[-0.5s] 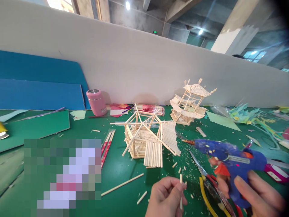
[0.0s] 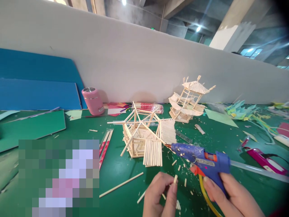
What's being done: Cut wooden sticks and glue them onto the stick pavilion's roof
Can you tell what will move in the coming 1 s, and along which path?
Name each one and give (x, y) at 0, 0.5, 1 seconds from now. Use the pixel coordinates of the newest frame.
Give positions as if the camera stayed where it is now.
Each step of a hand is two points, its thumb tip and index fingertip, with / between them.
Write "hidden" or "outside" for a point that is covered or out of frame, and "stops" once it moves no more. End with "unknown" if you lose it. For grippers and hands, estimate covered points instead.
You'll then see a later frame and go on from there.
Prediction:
short wooden stick: (174, 186) (170, 181) (168, 177)
left hand: (176, 186)/(180, 188) (171, 181)/(176, 181) (168, 179)/(173, 176)

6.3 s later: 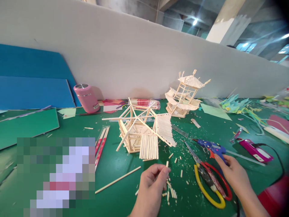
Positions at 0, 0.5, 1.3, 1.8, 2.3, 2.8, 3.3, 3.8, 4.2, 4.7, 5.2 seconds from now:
short wooden stick: (166, 175) (168, 177) (166, 160) (163, 151) (160, 149) (159, 148) stops
left hand: (169, 167)/(170, 176) (172, 168)/(173, 173) (163, 166)/(164, 165) (162, 164)/(159, 163) (158, 159)/(158, 164) (153, 157)/(158, 164) stops
right hand: (215, 155)/(219, 158) (172, 182)/(173, 199) (164, 161)/(171, 173) (162, 152)/(167, 163) (160, 150)/(162, 159) (160, 149)/(161, 158) (159, 149)/(161, 159) (158, 149)/(160, 157) (159, 147)/(163, 158) (158, 146)/(162, 156) (158, 146)/(161, 155)

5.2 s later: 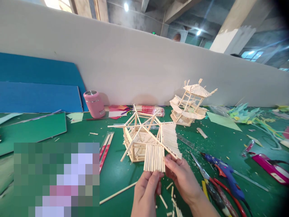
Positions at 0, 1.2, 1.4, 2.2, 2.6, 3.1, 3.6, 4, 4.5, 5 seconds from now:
long wooden stick: (121, 190) (133, 194) outside (184, 204) (176, 193) (169, 188) stops
left hand: (158, 170)/(162, 177) (123, 195)/(123, 203) (143, 214)/outside (180, 188)/(179, 202) (176, 181)/(174, 193) (172, 176)/(173, 189) (169, 175)/(171, 186) (170, 174)/(172, 185) (169, 173)/(173, 184) (171, 172)/(172, 183)
right hand: (164, 158)/(166, 167) (197, 203)/(192, 200) (192, 209)/(186, 209) (173, 175)/(166, 184) (171, 171)/(174, 185) (169, 168)/(170, 179) (167, 165)/(168, 177) stops

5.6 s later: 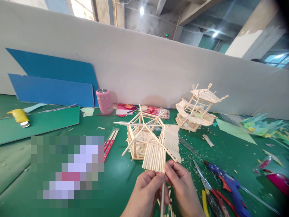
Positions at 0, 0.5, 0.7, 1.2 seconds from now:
long wooden stick: (163, 184) (163, 185) (163, 185) (169, 196)
left hand: (167, 172)/(168, 184) (167, 171)/(168, 183) (168, 172)/(167, 186) (173, 186)/(171, 198)
right hand: (165, 166)/(166, 177) (165, 166)/(165, 177) (165, 165)/(165, 176) (184, 181)/(180, 189)

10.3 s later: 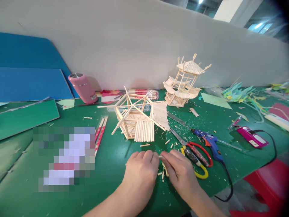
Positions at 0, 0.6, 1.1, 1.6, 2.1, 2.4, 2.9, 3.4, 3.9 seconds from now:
long wooden stick: (157, 157) (162, 170) (149, 164) (144, 170) (134, 163) stops
short wooden stick piece: hidden hidden (174, 164) (174, 164) (169, 157) (165, 155) stops
scissors with yellow and red handles: (188, 149) (188, 149) (188, 149) (188, 149) (188, 149) (188, 149) (190, 151) (190, 151) (203, 160)
left hand: (150, 160)/(156, 162) (162, 170)/(162, 179) (156, 158)/(153, 168) (149, 153)/(150, 159) (170, 157)/(172, 169) (168, 155)/(168, 164) (169, 155)/(171, 163) (169, 155)/(172, 164) (167, 154)/(170, 162)
right hand: (163, 159)/(159, 159) (169, 169)/(170, 181) (174, 165)/(170, 177) (171, 157)/(165, 163) (174, 157)/(167, 149) (194, 154)/(191, 145) (199, 165)/(197, 150) (199, 162)/(197, 150) (194, 166)/(194, 155)

